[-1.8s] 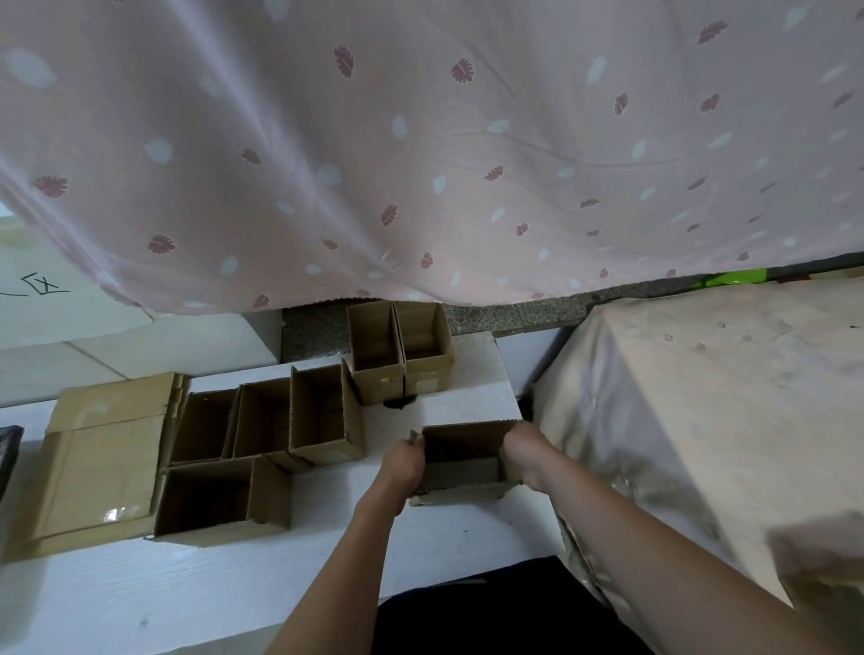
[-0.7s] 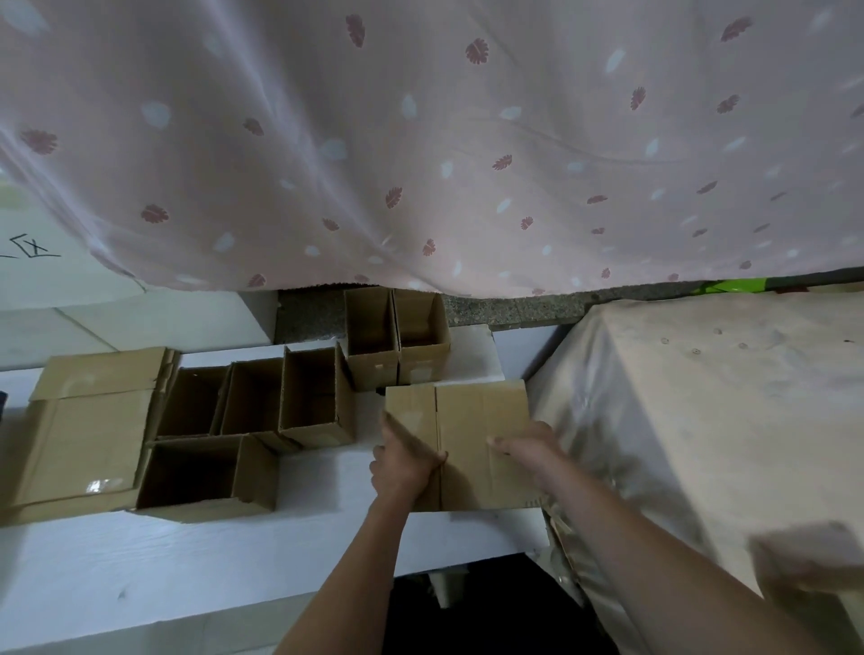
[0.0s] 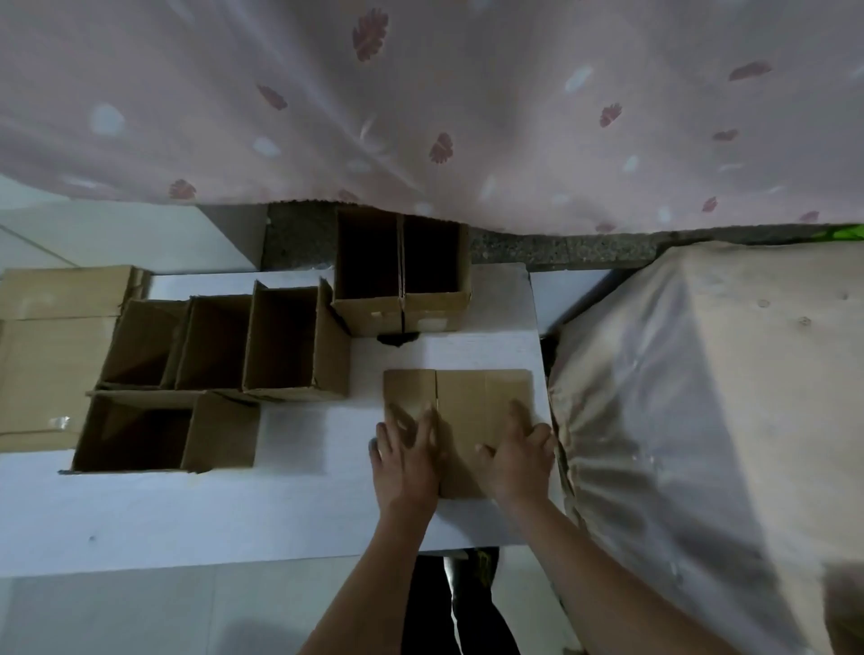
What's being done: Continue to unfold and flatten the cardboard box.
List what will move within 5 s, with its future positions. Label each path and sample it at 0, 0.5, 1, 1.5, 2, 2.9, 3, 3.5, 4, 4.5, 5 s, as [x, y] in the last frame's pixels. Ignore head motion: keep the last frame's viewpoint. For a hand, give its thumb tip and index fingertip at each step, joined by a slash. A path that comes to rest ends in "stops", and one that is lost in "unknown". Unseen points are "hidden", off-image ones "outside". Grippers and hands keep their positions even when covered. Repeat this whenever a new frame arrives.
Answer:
brown cardboard box: [459, 432] [458, 431] [456, 431] [460, 436] [453, 441] [59, 556] outside outside outside outside [12, 350]
left hand: [440, 442]/[425, 401] [448, 440]/[430, 402] [447, 436]/[427, 399] [444, 437]/[427, 396] [411, 459]/[346, 479] outside outside outside outside outside outside
right hand: [479, 444]/[518, 400] [469, 436]/[479, 398] [470, 410]/[472, 363] [459, 389]/[471, 372] [482, 406]/[487, 399] [95, 545]/[192, 453] [17, 573]/[92, 508] outside outside outside [21, 344]/[36, 346]

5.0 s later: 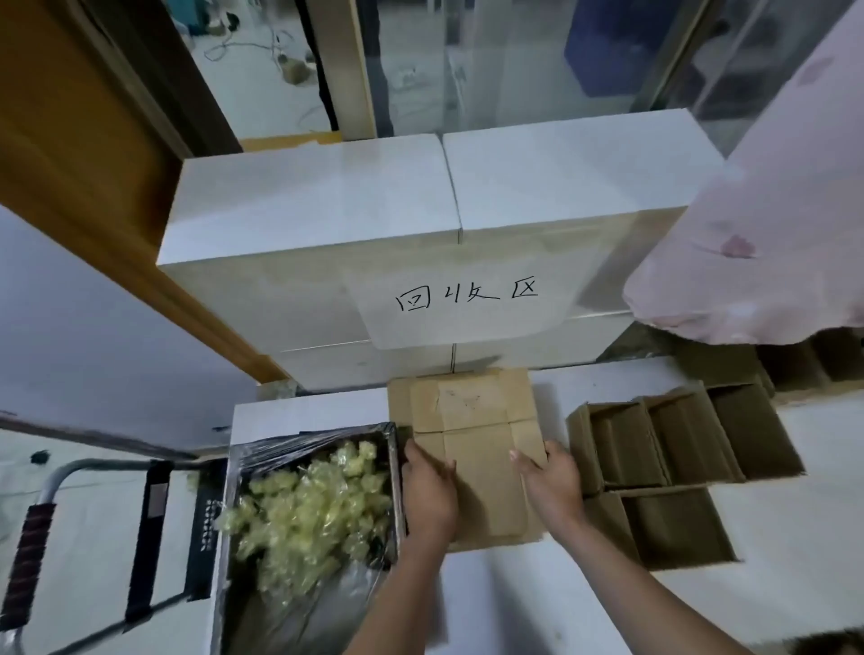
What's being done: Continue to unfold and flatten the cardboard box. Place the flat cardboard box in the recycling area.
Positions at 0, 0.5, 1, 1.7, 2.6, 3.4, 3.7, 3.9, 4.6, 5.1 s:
brown cardboard box: [477, 456] [467, 446] [458, 442] stops
left hand: [448, 461]/[421, 446] [462, 466]/[448, 427] [457, 457]/[448, 418] [447, 445]/[433, 417] [472, 438]/[448, 414] [505, 596]/[482, 565] [550, 647]/[523, 611] outside/[569, 616] outside/[671, 649] outside/[688, 644]
right hand: [510, 451]/[520, 452] [494, 438]/[509, 439] [479, 433]/[501, 433] [459, 443]/[467, 410] [490, 430]/[503, 406] [551, 611]/[566, 574] outside/[630, 622] outside outside/[827, 640] outside/[809, 619]

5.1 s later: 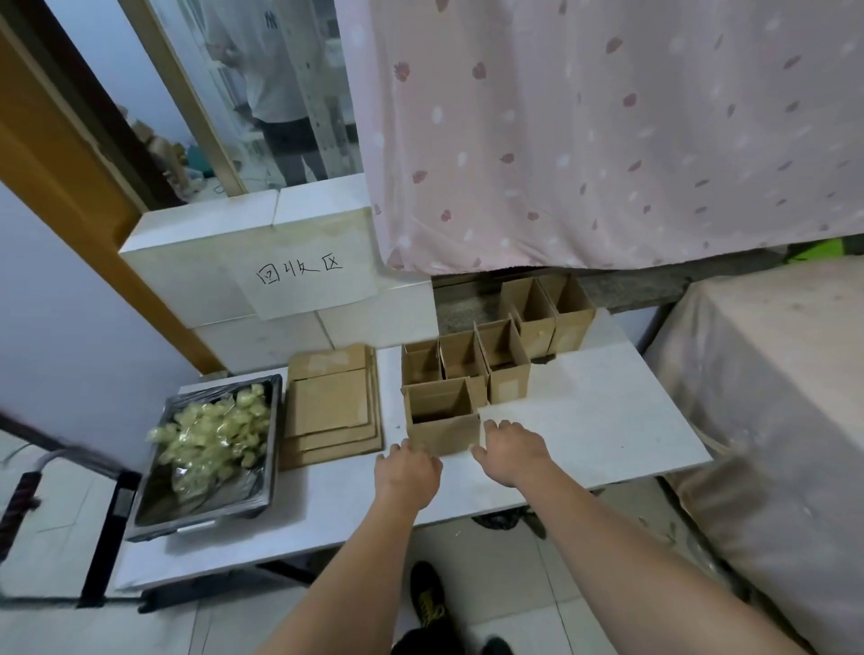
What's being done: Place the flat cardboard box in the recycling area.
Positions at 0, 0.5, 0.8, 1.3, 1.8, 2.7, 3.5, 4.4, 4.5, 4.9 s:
brown cardboard box: [441, 416] [442, 414] [443, 416] [447, 421] [486, 426] [592, 402] [593, 408] stops
left hand: [430, 454]/[418, 448] [411, 414]/[408, 414] [418, 400]/[412, 411] [410, 419]/[413, 422] [452, 430]/[456, 433] [538, 406]/[528, 400] [623, 409]/[601, 373] [633, 406]/[603, 376] stops
right hand: [475, 440]/[490, 423] [468, 390]/[483, 391] [466, 390]/[482, 399] [469, 403]/[478, 409] [506, 397]/[517, 407] [645, 417]/[615, 361] [633, 402]/[623, 379] [623, 389]/[625, 385] [626, 389]/[629, 385] [628, 395]/[629, 394]

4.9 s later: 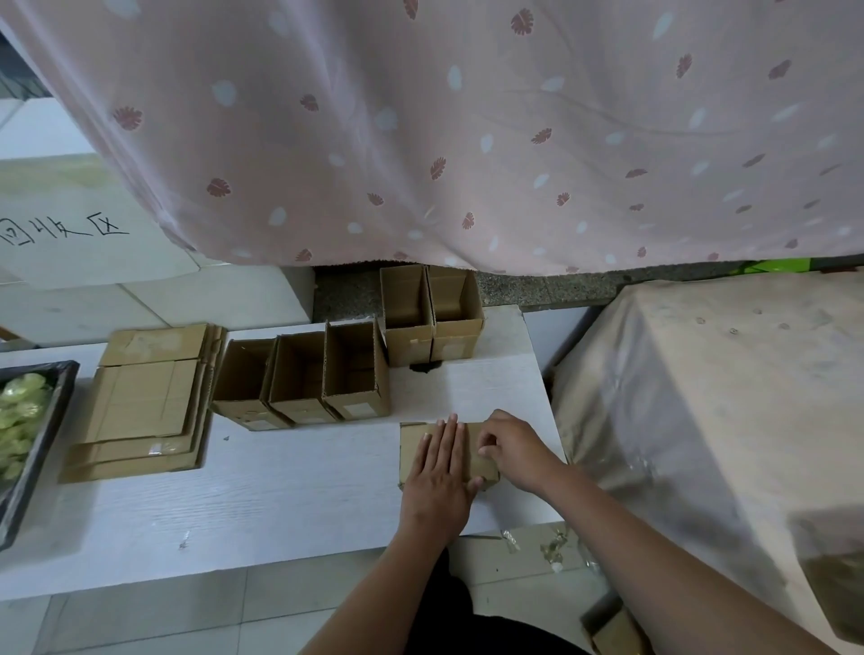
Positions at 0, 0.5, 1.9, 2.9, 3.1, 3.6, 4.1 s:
brown cardboard box: [451, 455] [450, 453] [459, 439] [469, 444] stops
strip of clear packing tape: hidden [494, 439] [495, 429] [472, 435] [475, 436] [492, 437] [494, 442]
right hand: [485, 448]/[483, 451] [492, 436]/[498, 448] [521, 426]/[519, 417] [472, 429]/[466, 429] [481, 441]/[473, 434] [496, 432]/[481, 433] [491, 452]/[486, 440]

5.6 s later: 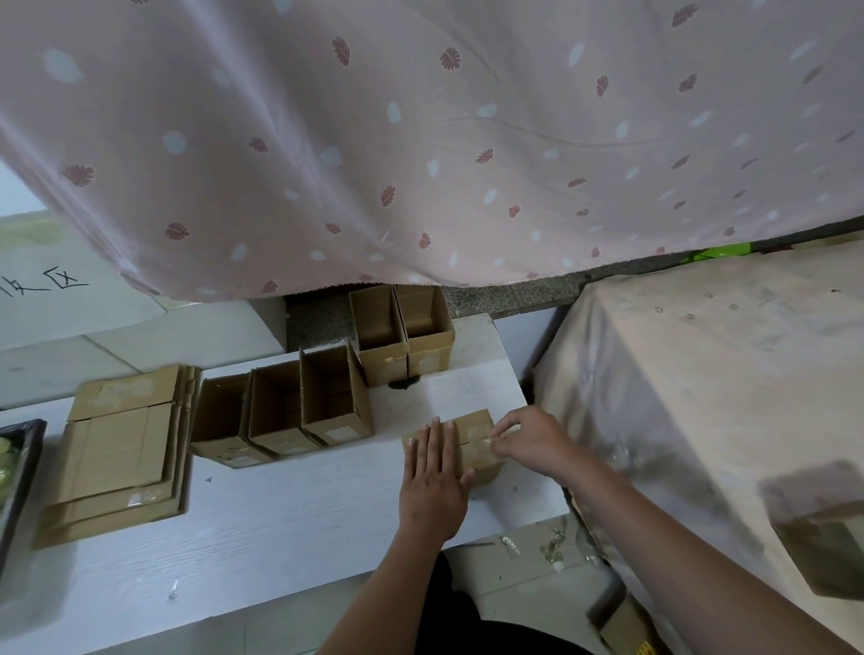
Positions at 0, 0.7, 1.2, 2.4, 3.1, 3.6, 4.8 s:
strip of clear packing tape: [489, 442] [488, 435] [510, 424] [505, 432] [469, 436] [458, 440] [469, 458]
left hand: [469, 465]/[444, 420] [468, 462]/[444, 419] [469, 461]/[444, 418] [472, 473]/[438, 419] [458, 477]/[431, 418] [426, 488]/[405, 427] [466, 466]/[441, 431]
right hand: [489, 443]/[490, 440] [484, 442]/[480, 438] [514, 426]/[527, 425] [506, 439]/[496, 434] [454, 444]/[461, 429] [463, 451]/[465, 444] [460, 461]/[467, 448]

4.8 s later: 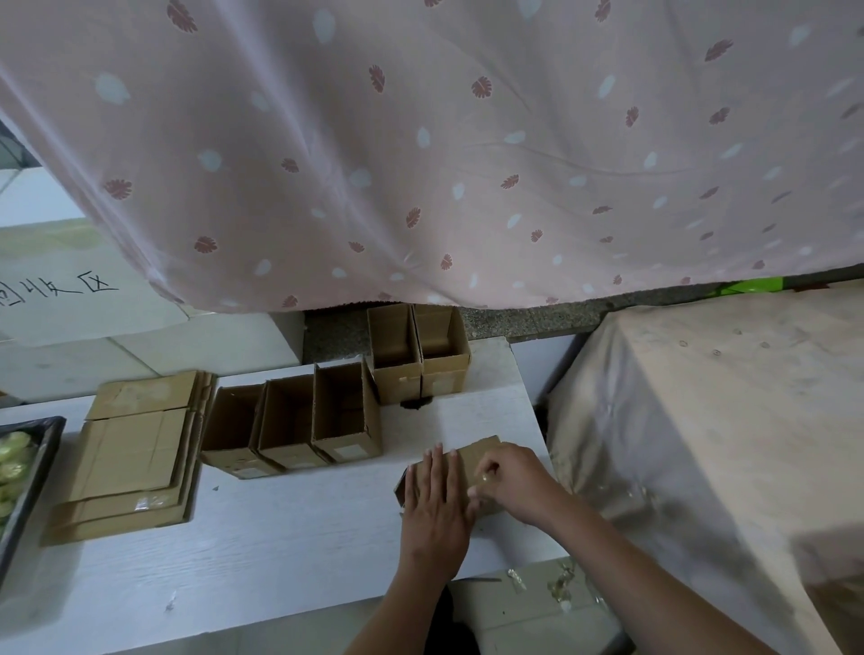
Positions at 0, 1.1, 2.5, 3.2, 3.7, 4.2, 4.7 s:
brown cardboard box: [456, 479] [444, 523] hidden hidden hidden hidden hidden
strip of clear packing tape: [478, 488] [438, 480] outside outside outside outside hidden
left hand: [475, 495]/[451, 456] [384, 497]/[355, 456] outside outside outside outside outside
right hand: [469, 490]/[477, 477] [434, 489]/[421, 476] outside outside outside outside outside

